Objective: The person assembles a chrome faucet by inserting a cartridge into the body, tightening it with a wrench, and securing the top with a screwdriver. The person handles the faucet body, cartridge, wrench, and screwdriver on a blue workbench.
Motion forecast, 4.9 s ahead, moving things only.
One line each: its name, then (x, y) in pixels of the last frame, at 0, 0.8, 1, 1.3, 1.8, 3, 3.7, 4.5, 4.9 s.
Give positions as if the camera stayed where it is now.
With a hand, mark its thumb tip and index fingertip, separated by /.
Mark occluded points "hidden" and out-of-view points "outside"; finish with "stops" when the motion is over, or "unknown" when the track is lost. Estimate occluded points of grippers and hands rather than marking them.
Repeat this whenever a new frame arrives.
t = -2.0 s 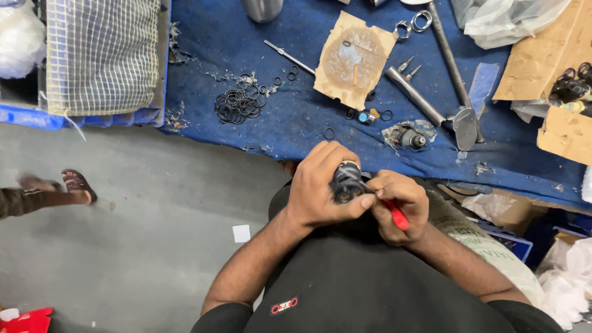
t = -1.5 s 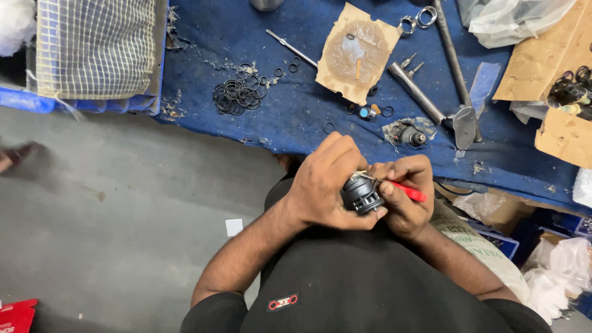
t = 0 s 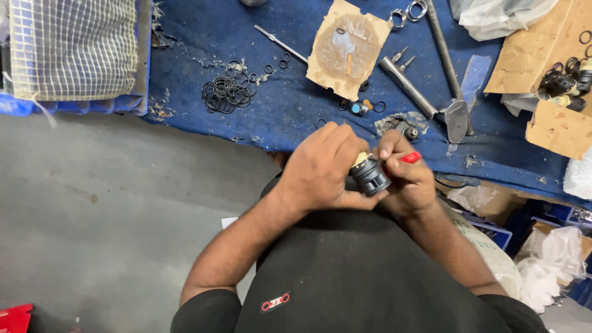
black and cream faucet cartridge: (368, 173) (259, 160) (267, 157) (278, 147) (332, 137) (336, 158) (337, 152) (345, 162) (344, 155)
red T-handle hex key: (408, 158) (310, 105) stops
left hand: (382, 199)/(362, 151) (276, 158)/(260, 154) (282, 156)/(264, 151) (295, 149)/(278, 138) (338, 157)/(327, 120) (347, 171)/(334, 146) (341, 159)/(328, 145) (324, 159)/(330, 178) (322, 156)/(348, 166)
right hand: (394, 159)/(389, 154) (317, 96)/(333, 63) (333, 73)/(349, 47) (360, 92)/(352, 78) (354, 159)/(358, 141) (351, 179)/(348, 148) (352, 170)/(347, 140) (352, 182)/(351, 152) (360, 184)/(369, 167)

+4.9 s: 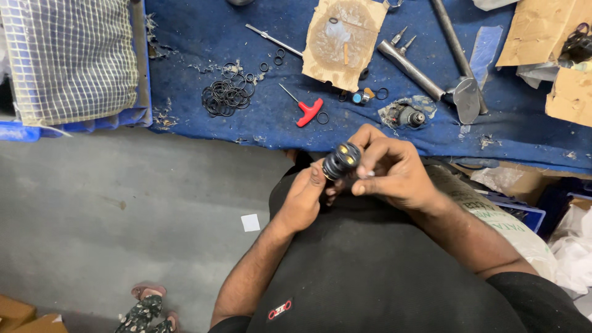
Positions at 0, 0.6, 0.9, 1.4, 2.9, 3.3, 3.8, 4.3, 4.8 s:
black and cream faucet cartridge: (339, 162) (341, 170) (344, 172) (353, 166) outside (284, 13) stops
chrome faucet body with spout: outside outside outside outside outside outside outside (298, 165) (257, 168)
left hand: (317, 165)/(346, 172) (346, 184)/(323, 171) (345, 183)/(322, 172) (337, 170)/(325, 173) outside/(280, 8) outside outside (310, 149)/(303, 138) (288, 161)/(288, 142)
right hand: (356, 191)/(363, 173) (353, 183)/(346, 164) (354, 184)/(348, 160) (356, 184)/(353, 158) (426, 151)/(443, 117) (461, 148)/(488, 121) (479, 124)/(505, 105) (416, 167)/(410, 122) (335, 216)/(322, 170)

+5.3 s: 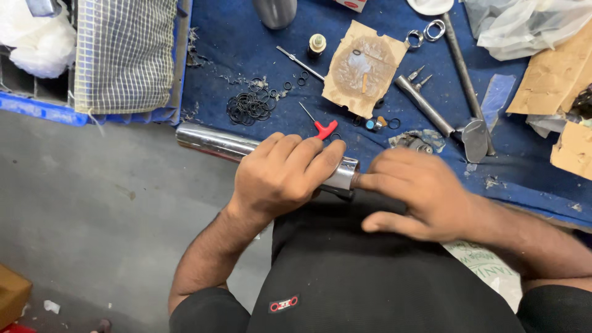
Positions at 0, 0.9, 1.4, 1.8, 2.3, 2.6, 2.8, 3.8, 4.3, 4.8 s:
chrome faucet body with spout: (282, 159) (289, 157) (285, 164) (287, 160) (288, 152) (292, 150) (295, 154) (305, 171) (266, 174) (267, 162)
white wiping cloth: (430, 6) hidden hidden hidden hidden hidden hidden hidden outside outside
left hand: (326, 153)/(335, 141) (328, 173)/(338, 145) (326, 177)/(335, 153) (325, 167)/(335, 142) (325, 152)/(340, 135) (331, 151)/(344, 135) (331, 150)/(345, 131) (334, 166)/(324, 150) (295, 156)/(277, 156) (293, 145)/(274, 144)
right hand: (368, 226)/(356, 186) (383, 193)/(358, 172) (383, 177)/(349, 170) (368, 221)/(348, 175) (370, 212)/(359, 174) (395, 244)/(352, 188) (387, 205)/(360, 171) (347, 249)/(340, 183) outside outside

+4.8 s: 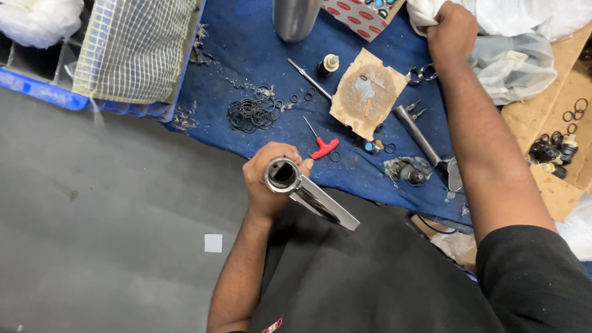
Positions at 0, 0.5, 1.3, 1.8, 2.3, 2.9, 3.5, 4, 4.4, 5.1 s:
black and cream faucet cartridge: (327, 66) (327, 66) (383, 117) (332, 180) (336, 177) (348, 168) (344, 176) (351, 151) (367, 141) (386, 151)
chrome faucet body with spout: (282, 174) (283, 175) (277, 175) (297, 163) (300, 165) (300, 160) (295, 161) (302, 147) (310, 139) (316, 141)
chrome faucet lever handle: (453, 174) (453, 174) (453, 174) (453, 174) (453, 174) (453, 174) (453, 174) (471, 153) (362, 152) (384, 150)
white wiping cloth: (425, 13) (433, 10) (423, 29) stops
left hand: (310, 159)/(293, 156) (308, 160)/(292, 159) (296, 173)/(285, 160) (318, 172)/(315, 151) (324, 178)/(321, 154) (323, 165)/(314, 148) (316, 163)/(305, 144) (325, 159)/(320, 130) (333, 140)/(328, 120) (345, 140)/(345, 121)
right hand: (435, 26)/(438, 20) (438, 22)/(448, 11) (391, 110)/(382, 107) (319, 196)/(330, 178) (315, 187)/(313, 169) (326, 172)/(322, 153) (458, 93)/(455, 82) (460, 163)/(477, 135) (378, 183)/(379, 128) (379, 156)/(397, 129)

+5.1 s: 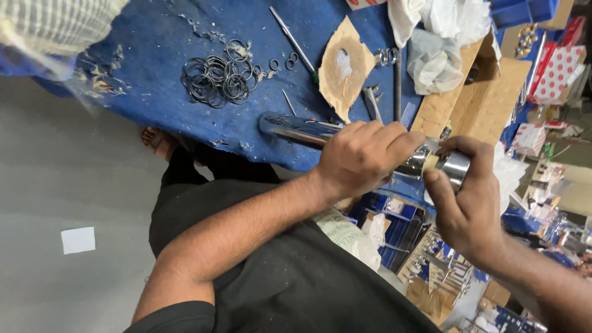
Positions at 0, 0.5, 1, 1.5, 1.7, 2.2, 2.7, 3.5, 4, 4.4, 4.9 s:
black and cream faucet cartridge: (430, 165) (433, 168) (426, 166) (431, 162) (433, 168) (437, 159) (434, 165) (432, 162) (432, 167) (419, 177) (425, 166)
chrome faucet lever handle: (453, 170) (450, 177) (440, 179) (446, 164) (448, 164) (449, 152) (443, 167) (438, 180) (442, 168) (432, 185) (433, 165)
left hand: (400, 151)/(416, 135) (409, 165)/(420, 144) (377, 178)/(405, 164) (416, 180)/(410, 147) (414, 168)/(413, 146) (414, 169)/(409, 143) (396, 208)/(399, 175) (400, 147)/(411, 134) (402, 196)/(403, 157) (378, 214)/(397, 178) (393, 160)/(400, 146)
right hand: (431, 170)/(450, 147) (424, 175)/(451, 144) (412, 180)/(438, 148) (436, 169)/(444, 142) (441, 166)/(442, 144) (449, 154)/(450, 140) (437, 171)/(448, 147) (456, 147)/(452, 145) (439, 179)/(452, 149) (425, 186)/(438, 158) (429, 170)/(438, 137)

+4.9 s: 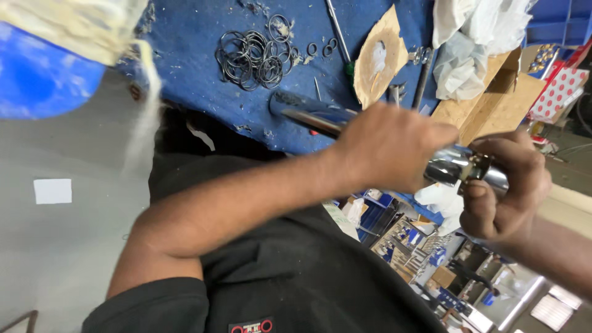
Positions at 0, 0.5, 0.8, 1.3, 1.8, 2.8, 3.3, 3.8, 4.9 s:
black and cream faucet cartridge: (465, 172) hidden hidden hidden hidden hidden (399, 161) (386, 186) (361, 173)
chrome faucet body with spout: (388, 142) (382, 144) (393, 141) (399, 135) (396, 129) (381, 122) (401, 157) (390, 178) (367, 162)
chrome faucet lever handle: (492, 179) (478, 177) (483, 185) (496, 172) (496, 145) outside (457, 149) (517, 164) (517, 164)
left hand: (430, 159)/(441, 145) (428, 152)/(439, 143) (427, 194)/(434, 161) (433, 186)/(441, 158) (431, 125)/(456, 117) (388, 128)/(415, 102) (415, 143)/(435, 129) (395, 154)/(408, 157) (374, 140)/(385, 139)
right hand: (477, 181)/(491, 144) (482, 187)/(483, 159) (475, 181)/(487, 148) (484, 169)/(497, 134) (503, 149)/(498, 132) (435, 146)/(467, 107) (422, 134)/(435, 133) (461, 155)/(470, 152) (444, 189)/(445, 193)

